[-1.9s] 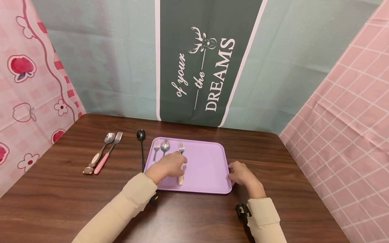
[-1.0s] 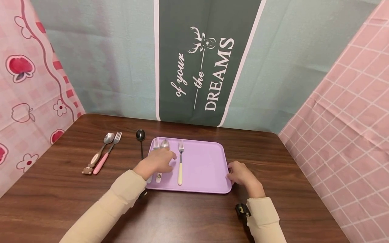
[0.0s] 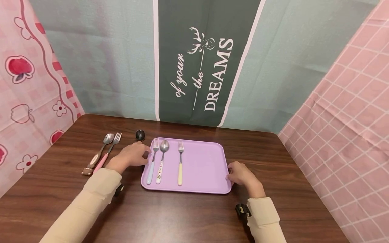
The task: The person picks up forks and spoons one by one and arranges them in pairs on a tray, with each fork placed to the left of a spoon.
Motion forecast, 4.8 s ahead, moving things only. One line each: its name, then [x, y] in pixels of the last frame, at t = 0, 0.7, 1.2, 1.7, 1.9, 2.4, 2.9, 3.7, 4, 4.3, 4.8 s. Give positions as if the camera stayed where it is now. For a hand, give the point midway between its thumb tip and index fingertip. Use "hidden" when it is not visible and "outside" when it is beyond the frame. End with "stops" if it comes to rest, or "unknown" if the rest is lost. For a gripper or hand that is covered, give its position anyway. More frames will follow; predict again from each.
long black spoon: [140, 139] [142, 148] [137, 149] [137, 151] [138, 151] [137, 150] [134, 146] [137, 143] [141, 143] [147, 141] [156, 145]
left hand: [151, 158] [144, 162] [135, 161] [134, 160] [135, 159] [135, 159] [132, 153] [135, 153] [139, 155] [147, 156] [158, 159]

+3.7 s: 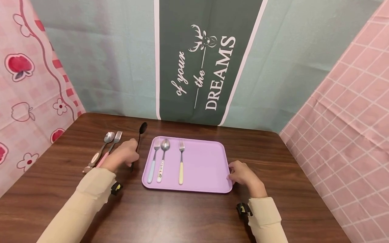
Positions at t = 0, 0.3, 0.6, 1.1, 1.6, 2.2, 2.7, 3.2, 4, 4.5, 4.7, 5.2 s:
long black spoon: [138, 144] [142, 144] [150, 143] [160, 146] [174, 149] [185, 154] [188, 157] [190, 159] stops
left hand: [135, 152] [140, 154] [148, 155] [159, 158] [174, 158] [184, 164] [189, 166] [194, 171] [194, 175] [194, 175] [193, 174] [197, 173]

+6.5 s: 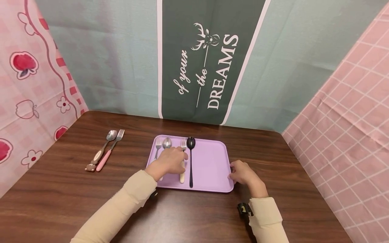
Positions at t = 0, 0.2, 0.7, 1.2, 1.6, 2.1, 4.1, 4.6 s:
left hand: [187, 167] [181, 165] [170, 160] [157, 157] [150, 157] [139, 155] unknown

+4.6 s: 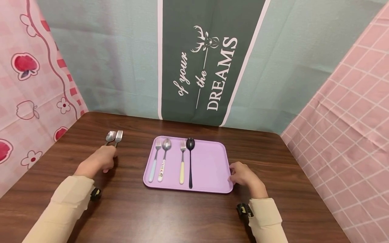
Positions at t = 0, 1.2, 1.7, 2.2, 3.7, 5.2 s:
pink-handled fork: [114, 152] [114, 149] [120, 151] [130, 150] [150, 148] [175, 152]
left hand: [109, 165] [114, 163] [119, 165] [129, 164] [150, 162] [179, 168]

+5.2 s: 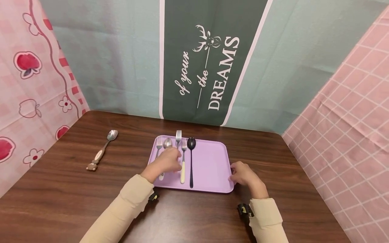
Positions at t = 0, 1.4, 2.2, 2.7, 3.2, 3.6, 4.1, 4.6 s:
pink-handled fork: [177, 151] [201, 158] [207, 162] stops
left hand: [180, 167] [207, 172] [213, 179] [213, 180] [212, 181] [214, 181] [214, 179] [212, 182]

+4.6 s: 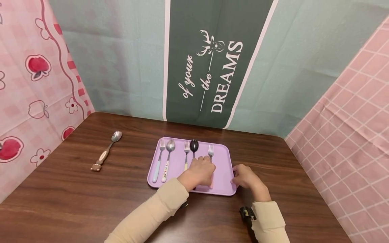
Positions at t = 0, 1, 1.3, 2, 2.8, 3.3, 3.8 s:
left hand: [214, 184] [189, 164] [178, 161] [165, 158] [150, 156] [138, 157] [129, 156]

